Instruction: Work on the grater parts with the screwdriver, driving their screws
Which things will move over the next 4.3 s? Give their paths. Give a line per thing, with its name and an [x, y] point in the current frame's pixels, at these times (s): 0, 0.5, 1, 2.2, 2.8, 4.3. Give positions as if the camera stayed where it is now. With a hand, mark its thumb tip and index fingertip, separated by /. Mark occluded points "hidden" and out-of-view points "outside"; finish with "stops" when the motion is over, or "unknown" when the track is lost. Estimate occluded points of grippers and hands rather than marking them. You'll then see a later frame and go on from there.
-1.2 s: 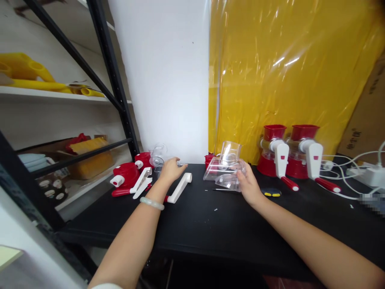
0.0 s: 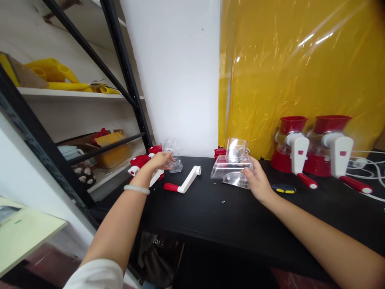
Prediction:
clear plastic grater housing: [232, 165] [232, 166] [233, 165] [231, 166] [220, 178] [189, 143]
left hand: [176, 153]/[173, 161] [177, 163]/[174, 164] [172, 165]/[168, 167] [179, 170]/[175, 162] [211, 187]/[207, 154] [173, 148]/[175, 150]
right hand: [244, 168]/[243, 156] [244, 167]/[243, 156] [244, 168]/[243, 156] [243, 168]/[242, 155] [228, 158]/[218, 171] [185, 141]/[189, 127]

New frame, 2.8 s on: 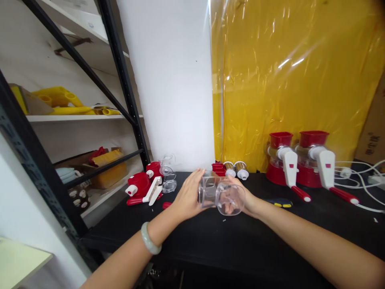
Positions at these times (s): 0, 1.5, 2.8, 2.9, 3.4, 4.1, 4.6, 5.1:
clear plastic grater housing: [220, 195] [189, 160] [179, 167] [179, 167] stops
white crank with red grip: [167, 206] [167, 206] [167, 206] [167, 206] [167, 206] [198, 177] [200, 177] [204, 179]
black and yellow screwdriver: [271, 202] [271, 202] [271, 202] [271, 202] [271, 202] [264, 199] [258, 181] [253, 182]
left hand: [213, 205]/[207, 171] [172, 165]/[175, 166] [166, 169]/[164, 167] [166, 170]/[164, 167] [177, 171]/[174, 173] [200, 178]/[195, 179] [202, 174]/[199, 174] [207, 178]/[200, 180]
right hand: [227, 174]/[218, 187] [184, 158]/[188, 144] [171, 164]/[178, 155] [171, 164]/[177, 155] [173, 162]/[180, 154] [270, 205]/[269, 200] [261, 182]/[261, 180] [259, 189]/[257, 186]

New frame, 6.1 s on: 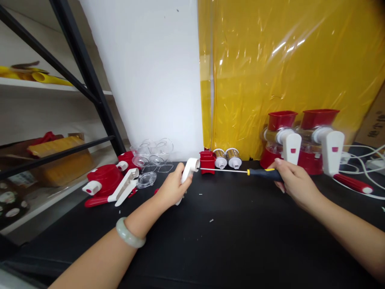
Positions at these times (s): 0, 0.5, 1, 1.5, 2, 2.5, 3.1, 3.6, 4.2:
black and yellow screwdriver: [250, 172] [244, 169] [247, 170] [241, 167] [240, 172] [242, 174] [242, 172] [238, 170] [240, 175]
right hand: [272, 161]/[270, 177] [264, 172]/[265, 168] [270, 160]/[265, 172] [263, 168]/[262, 159] [262, 169]/[261, 169] [268, 159]/[263, 173] [271, 160]/[260, 166] [259, 173]/[262, 162] [258, 171]/[258, 168]

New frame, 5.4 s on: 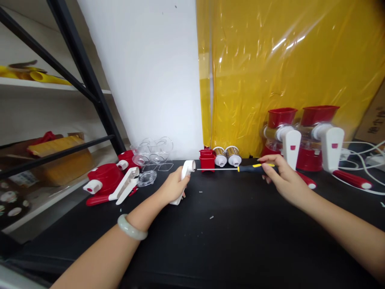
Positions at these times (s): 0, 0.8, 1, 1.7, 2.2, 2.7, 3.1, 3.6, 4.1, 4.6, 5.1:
black and yellow screwdriver: [241, 169] [236, 169] [236, 171] [242, 170] [242, 168] [245, 168] [246, 166] [248, 164] [246, 167] [249, 165] [249, 165]
right hand: [262, 164]/[259, 163] [253, 174]/[252, 165] [258, 168]/[253, 168] [266, 160]/[259, 169] [268, 159]/[259, 162] [268, 164]/[268, 153] [265, 169]/[270, 155] [268, 164]/[271, 153] [266, 170]/[267, 157] [269, 166]/[272, 154] [273, 162]/[273, 154]

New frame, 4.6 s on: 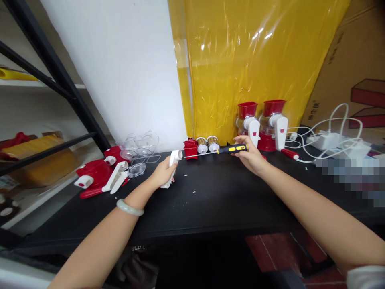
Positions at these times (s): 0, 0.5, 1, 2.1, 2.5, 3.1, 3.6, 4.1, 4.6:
right hand: [233, 150]/[236, 141] [235, 146]/[237, 141] [236, 143]/[235, 145] [236, 145]/[234, 144] [235, 142]/[234, 145] [235, 146]/[237, 140] [238, 141]/[235, 141] [239, 139]/[236, 144] [236, 141]/[236, 144]

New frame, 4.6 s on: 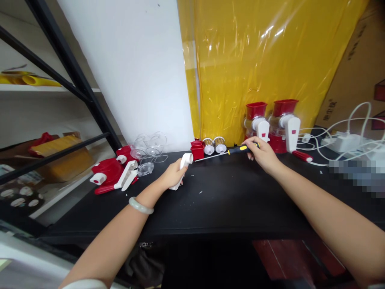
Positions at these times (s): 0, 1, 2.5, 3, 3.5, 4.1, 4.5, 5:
white crank with red grip: [182, 167] [187, 165] [184, 165] [180, 164] [172, 162] stops
black and yellow screwdriver: [230, 152] [246, 152] hidden [241, 142] [226, 151] stops
left hand: [188, 167]/[187, 165] [189, 167]/[191, 153] [190, 163]/[188, 166] [187, 163]/[183, 159] [180, 159]/[172, 146] [185, 160]/[173, 150] stops
right hand: [245, 142]/[244, 145] [263, 133]/[263, 138] unknown

